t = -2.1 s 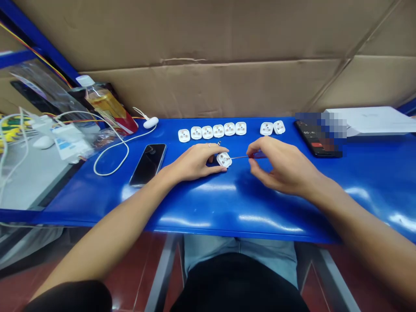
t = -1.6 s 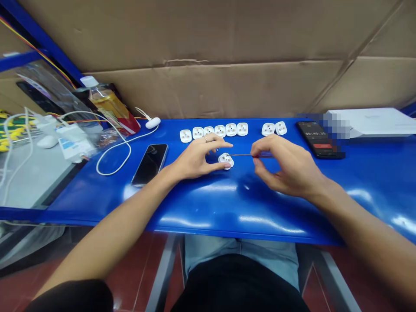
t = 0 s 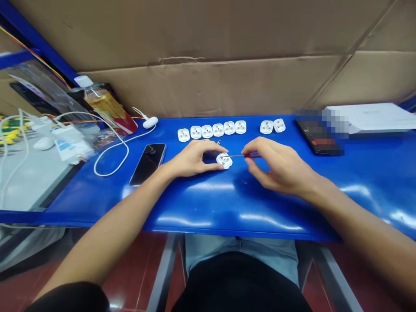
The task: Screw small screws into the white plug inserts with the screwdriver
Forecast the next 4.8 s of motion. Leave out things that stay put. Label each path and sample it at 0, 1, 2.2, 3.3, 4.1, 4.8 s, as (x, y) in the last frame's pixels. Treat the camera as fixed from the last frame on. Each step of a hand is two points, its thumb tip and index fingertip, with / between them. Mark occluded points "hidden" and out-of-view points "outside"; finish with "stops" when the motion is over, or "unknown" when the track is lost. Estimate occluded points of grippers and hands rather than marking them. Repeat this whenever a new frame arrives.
right hand: (250, 162)/(242, 159) (245, 159)/(243, 151) (245, 160)/(243, 150) (247, 161)/(244, 155) (249, 161)/(245, 152) (250, 163)/(243, 158)

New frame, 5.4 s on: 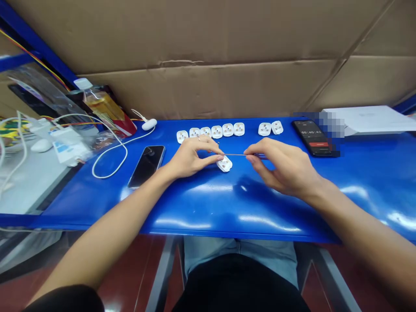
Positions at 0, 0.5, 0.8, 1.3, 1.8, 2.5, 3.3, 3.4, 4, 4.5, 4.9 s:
red-handled screwdriver: (247, 155) (246, 157) (248, 164) (245, 164) (246, 163) (240, 164) (242, 162) stops
left hand: (225, 159)/(226, 155) (214, 144)/(214, 125) (226, 170)/(230, 145) (227, 173)/(230, 157) stops
right hand: (250, 159)/(245, 159) (251, 162)/(243, 161) (253, 163)/(246, 165) (248, 164)/(239, 159) (247, 165)/(237, 156) (245, 167)/(236, 166) (244, 163)/(241, 160) (247, 165)/(239, 164) (245, 165)/(241, 157) (246, 164)/(244, 163) (246, 165)/(242, 160)

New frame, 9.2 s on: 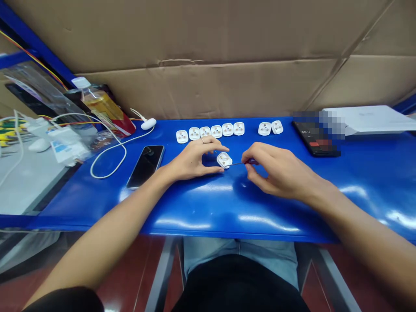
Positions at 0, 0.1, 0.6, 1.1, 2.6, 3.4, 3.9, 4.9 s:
red-handled screwdriver: (246, 161) (248, 160) (251, 156) (253, 159) (254, 169) (257, 153) (254, 155) (252, 154)
white plug insert: (224, 159) (225, 159) (251, 128) stops
white plug insert: (265, 128) (265, 128) (265, 128) (265, 128) (267, 127) (232, 158) stops
left hand: (225, 171)/(231, 153) (225, 170)/(231, 152) (224, 157)/(225, 156) (214, 142)/(216, 139) (266, 125)/(267, 124) (236, 154)/(231, 156) (233, 167)/(238, 156) (236, 168)/(237, 155)
right hand: (251, 166)/(244, 165) (252, 165)/(245, 164) (257, 160)/(251, 157) (259, 162)/(251, 161) (257, 170)/(247, 167) (257, 152)/(259, 154) (253, 155)/(253, 157) (250, 153)/(252, 152)

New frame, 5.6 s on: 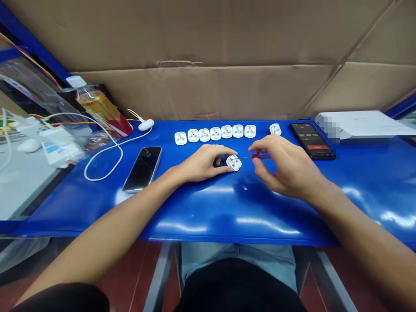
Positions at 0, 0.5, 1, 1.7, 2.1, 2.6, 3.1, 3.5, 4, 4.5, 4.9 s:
left hand: (236, 171)/(240, 157) (235, 171)/(240, 157) (236, 171)/(240, 156) (236, 171)/(239, 156) (235, 171)/(239, 157) (236, 172)/(240, 157) (234, 172)/(240, 156) (235, 172)/(240, 157) (235, 172)/(240, 157) (236, 166)/(240, 149) (223, 149)/(226, 148)
right hand: (254, 160)/(248, 154) (252, 158)/(253, 152) (257, 156)/(251, 152) (255, 158)/(252, 151) (252, 160)/(251, 156) (259, 158)/(251, 154) (260, 160)/(252, 154) (259, 161)/(253, 157) (260, 159)/(254, 151) (262, 153)/(258, 151) (260, 154)/(256, 148)

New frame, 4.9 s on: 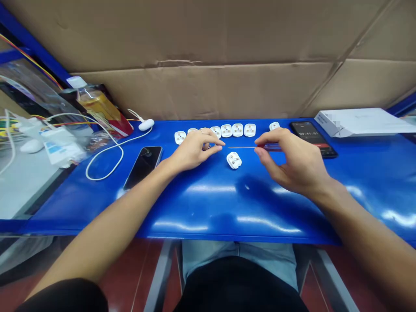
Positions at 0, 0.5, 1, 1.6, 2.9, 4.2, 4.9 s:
red-handled screwdriver: (256, 147) (258, 150) (255, 156) stops
left hand: (222, 148)/(225, 146) (217, 136)/(222, 128) (235, 170)/(239, 147) (233, 168)/(240, 152) (234, 166)/(237, 152) stops
right hand: (259, 152)/(255, 147) (260, 151)/(254, 146) (257, 155)/(254, 152) (256, 156)/(253, 154) (254, 157)/(250, 150) (257, 162)/(247, 152) (256, 160)/(249, 154)

